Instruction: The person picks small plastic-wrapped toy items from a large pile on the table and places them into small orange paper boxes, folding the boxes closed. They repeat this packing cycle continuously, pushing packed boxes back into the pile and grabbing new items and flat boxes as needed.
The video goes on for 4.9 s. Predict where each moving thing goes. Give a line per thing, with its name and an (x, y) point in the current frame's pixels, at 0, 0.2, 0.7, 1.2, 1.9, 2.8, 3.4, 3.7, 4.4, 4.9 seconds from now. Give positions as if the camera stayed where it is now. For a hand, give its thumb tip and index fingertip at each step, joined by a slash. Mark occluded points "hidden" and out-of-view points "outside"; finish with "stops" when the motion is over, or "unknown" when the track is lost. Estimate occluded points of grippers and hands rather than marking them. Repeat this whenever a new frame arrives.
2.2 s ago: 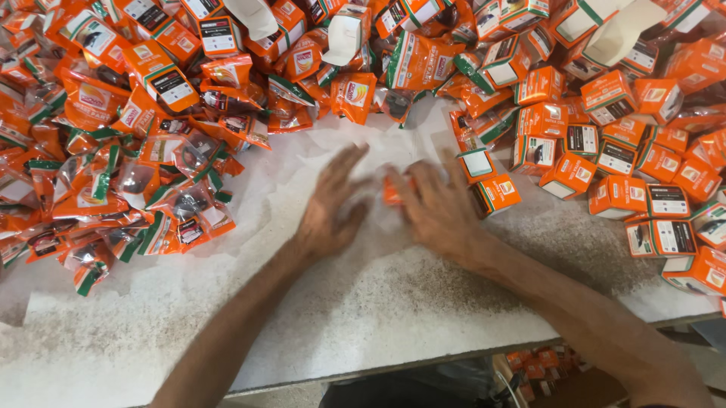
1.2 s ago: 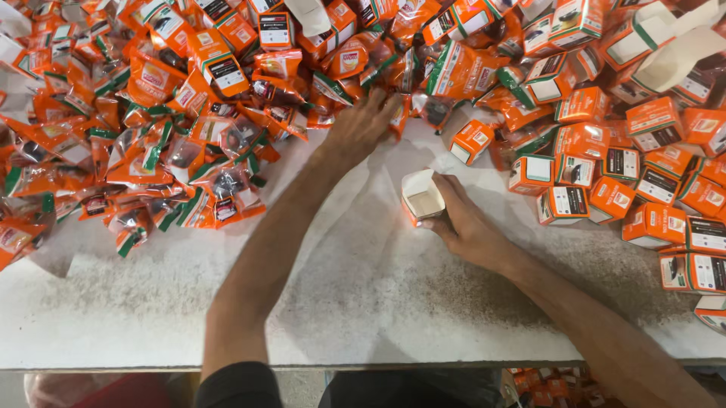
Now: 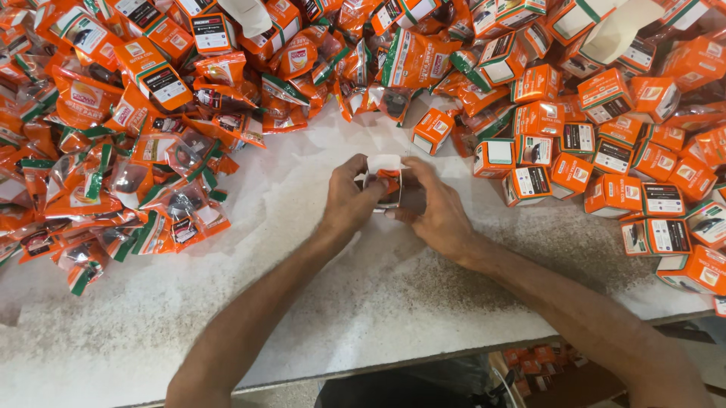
small orange paper box: (385, 184) (384, 188) (385, 190) (387, 192) (531, 74) (454, 149) stops
small orange paper box: (247, 17) (247, 17) (247, 17) (247, 17) (247, 12) (386, 191) (382, 189) (377, 187) (379, 188) (385, 192)
toy in orange plastic wrapper: (354, 100) (354, 100) (354, 100) (354, 100) (354, 100) (346, 148) (388, 190) (382, 194) hidden hidden
left hand: (384, 180)/(376, 169) (385, 179)/(381, 176) (386, 182)/(382, 180) (387, 204)/(388, 190) (264, 43)/(253, 5) (350, 152)/(337, 132) (384, 210)/(383, 186) (386, 190)/(377, 173) (374, 176)/(370, 178) (378, 207)/(381, 187)
right hand: (387, 215)/(401, 163) (389, 214)/(391, 171) (395, 212)/(397, 184) (394, 211)/(410, 183) (420, 160)/(453, 117) (393, 216)/(398, 179) (388, 220)/(392, 180) (387, 215)/(392, 173) (389, 212)/(384, 184) (388, 211)/(401, 175)

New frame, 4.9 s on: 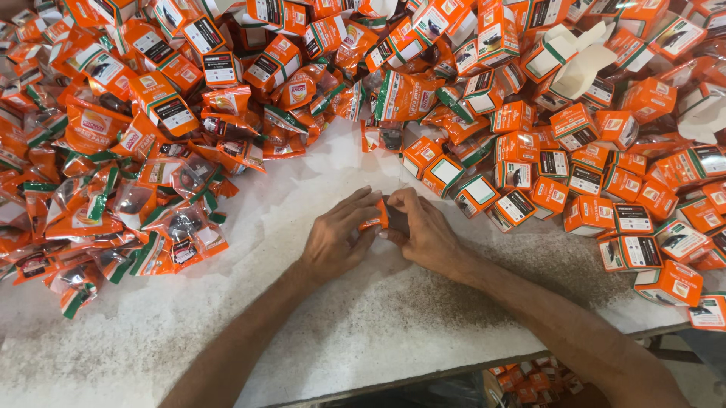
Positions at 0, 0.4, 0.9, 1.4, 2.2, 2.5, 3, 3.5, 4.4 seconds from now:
small orange paper box: (379, 215) (384, 216) (474, 111) (487, 116) stops
small orange paper box: hidden hidden hidden (384, 174) (375, 214) (366, 217) stops
toy in orange plastic wrapper: (382, 137) (382, 137) (382, 137) (382, 137) (335, 196) (366, 218) (367, 216) hidden hidden
left hand: (372, 230)/(375, 210) (367, 237)/(374, 223) (327, 151)/(323, 122) (383, 164)/(383, 150) (345, 221)/(329, 188) (362, 240)/(367, 208) (364, 214)/(355, 204) (353, 212)/(355, 210) (354, 248)/(364, 230)
right hand: (382, 234)/(394, 199) (380, 234)/(389, 192) (409, 171)/(465, 126) (396, 208)/(401, 167) (381, 240)/(385, 199) (390, 242)/(375, 200) (373, 240)/(379, 194) (380, 240)/(367, 211) (380, 239)/(371, 227)

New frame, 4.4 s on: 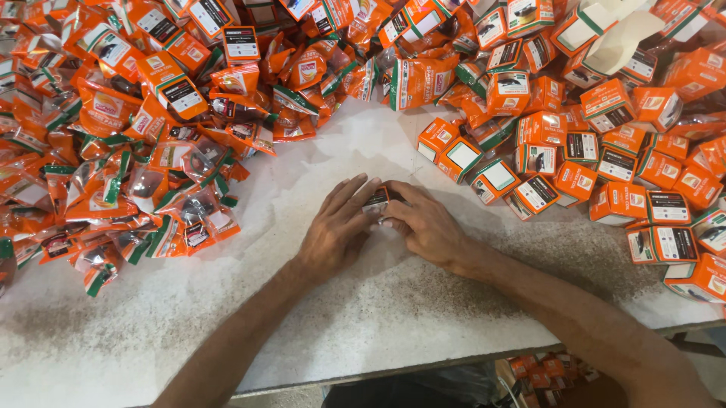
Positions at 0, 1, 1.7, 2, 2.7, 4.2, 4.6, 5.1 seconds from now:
small orange paper box: (377, 202) (579, 91) (579, 91) (579, 91) (579, 91) hidden hidden hidden
small orange paper box: hidden (400, 183) (392, 195) (392, 196) (380, 200) (544, 79) (580, 93) (580, 93)
small orange paper box: hidden hidden hidden hidden hidden hidden (473, 117) (393, 186)
toy in orange plastic wrapper: (294, 126) (293, 119) (379, 221) (391, 199) (380, 195) hidden hidden hidden
toy in orange plastic wrapper: (422, 82) (422, 82) (422, 82) (422, 82) (422, 82) (422, 82) (406, 107) (393, 127)
left hand: (366, 232)/(376, 214) (318, 132)/(283, 92) (364, 218)/(372, 205) (384, 212)/(384, 187) (375, 201)/(373, 193) (399, 80)/(383, 32) (450, 99)/(447, 96) (388, 138)/(394, 109)
right hand: (392, 223)/(383, 211) (395, 203)/(406, 162) (390, 222)/(391, 183) (389, 224)/(390, 185) (383, 227)/(382, 192) (437, 152)/(463, 115) (472, 137)/(486, 101) (393, 220)/(414, 162)

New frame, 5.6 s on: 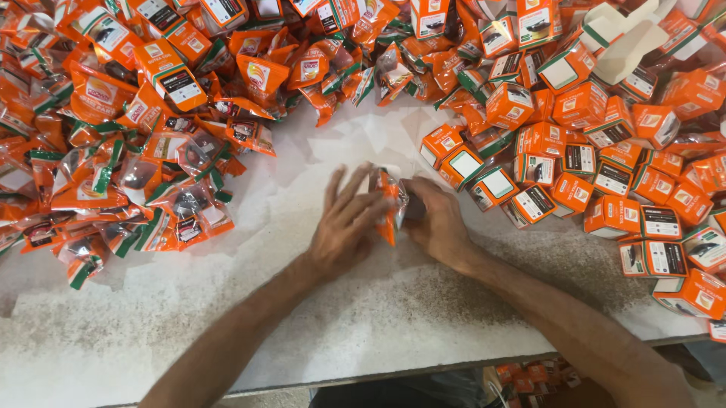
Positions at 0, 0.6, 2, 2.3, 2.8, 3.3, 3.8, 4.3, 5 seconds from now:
small orange paper box: (399, 204) (383, 201) (389, 209) (424, 155) (541, 131) (541, 140) stops
small orange paper box: hidden hidden hidden hidden (396, 59) (351, 183) (381, 198) (397, 190) (381, 201)
toy in orange plastic wrapper: (321, 103) (321, 103) (321, 103) (321, 103) (317, 102) (314, 100) (344, 189) (361, 210) (325, 209)
left hand: (380, 225)/(394, 202) (380, 188)/(375, 173) (381, 227)/(382, 220) (363, 163)/(371, 141) (368, 107)/(383, 89) (343, 124)/(332, 94) (348, 191)/(343, 168) (365, 225)/(344, 196) (331, 214)/(317, 206)
right hand: (395, 220)/(396, 187) (385, 231)/(395, 186) (395, 223)/(401, 194) (411, 175)/(431, 142) (413, 179)/(460, 120) (374, 220)/(394, 161) (365, 227)/(355, 195) (429, 170)/(405, 158) (382, 228)/(384, 185)

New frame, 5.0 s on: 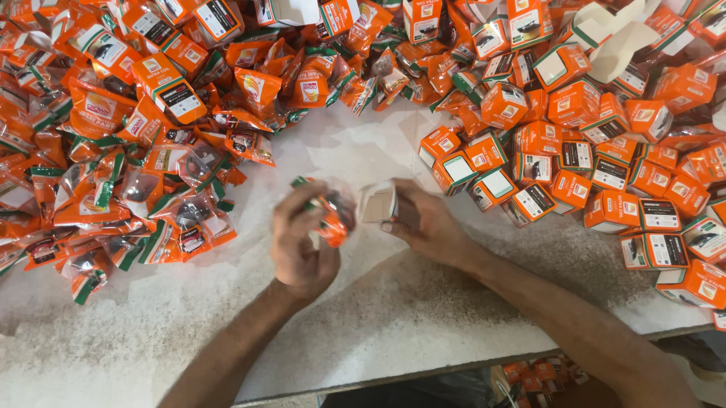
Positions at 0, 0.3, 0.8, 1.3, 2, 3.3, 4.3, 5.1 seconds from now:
small orange paper box: (381, 205) (393, 213) (377, 204) (376, 205) (377, 207) (447, 124) stops
small orange paper box: hidden hidden hidden hidden hidden hidden (393, 184) (381, 209)
toy in orange plastic wrapper: (327, 214) (384, 212) (379, 214) (375, 206) hidden hidden hidden hidden
toy in orange plastic wrapper: (247, 146) (247, 146) (247, 146) (247, 146) (247, 146) (247, 146) (264, 177) (389, 213)
left hand: (332, 219)/(319, 212) (368, 225)/(379, 203) (378, 199)/(379, 190) (374, 204)/(361, 193) (372, 200)/(368, 188) (238, 28)/outside (303, 180)/(291, 161) (386, 225)/(384, 206)
right hand: (384, 232)/(384, 189) (395, 236)/(385, 196) (389, 235)/(384, 192) (389, 234)/(389, 186) (389, 232)/(381, 207) (397, 213)/(401, 181) (394, 212)/(397, 165) (388, 242)/(383, 203)

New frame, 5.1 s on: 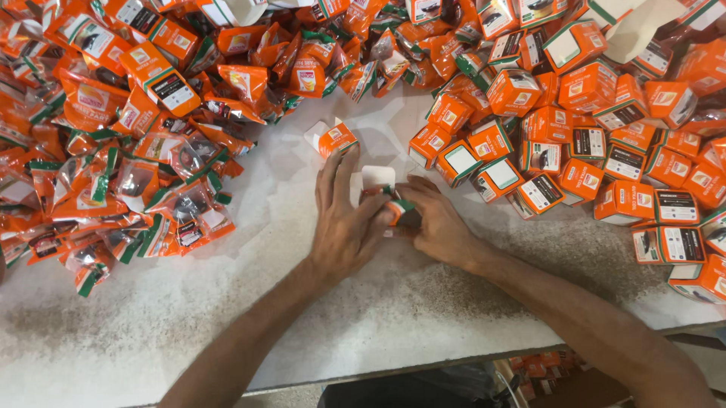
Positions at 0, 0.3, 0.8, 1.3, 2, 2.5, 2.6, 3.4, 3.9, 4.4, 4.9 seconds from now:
small orange paper box: (383, 198) (382, 199) (384, 198) (386, 200) (392, 201) (465, 116) (544, 67) (568, 73) stops
small orange paper box: (335, 139) (335, 139) (335, 139) (335, 139) (335, 139) (335, 139) (347, 146) (386, 204) (386, 199) (380, 200) (371, 215)
toy in orange plastic wrapper: (306, 76) (306, 76) (306, 76) (306, 76) (306, 76) (306, 76) (306, 76) (316, 134) (383, 202) (381, 195) (376, 200)
toy in orange plastic wrapper: hidden hidden hidden hidden (361, 79) (361, 79) (361, 79) (344, 106) (347, 116) stops
left hand: (387, 216)/(386, 196) (391, 204)/(385, 182) (373, 189)/(370, 183) (369, 192)/(376, 193) (386, 216)/(386, 201) (358, 172)/(333, 134) (363, 157)/(348, 130) (319, 148)/(316, 134) (376, 216)/(383, 189) (381, 194)/(360, 165) (368, 196)/(377, 193)
right hand: (391, 232)/(385, 192) (384, 233)/(386, 190) (390, 227)/(401, 168) (401, 226)/(393, 196) (395, 221)/(407, 189) (433, 167)/(465, 133) (431, 173)/(480, 118) (385, 233)/(390, 197) (390, 227)/(388, 192) (384, 226)/(392, 195) (401, 218)/(388, 185)

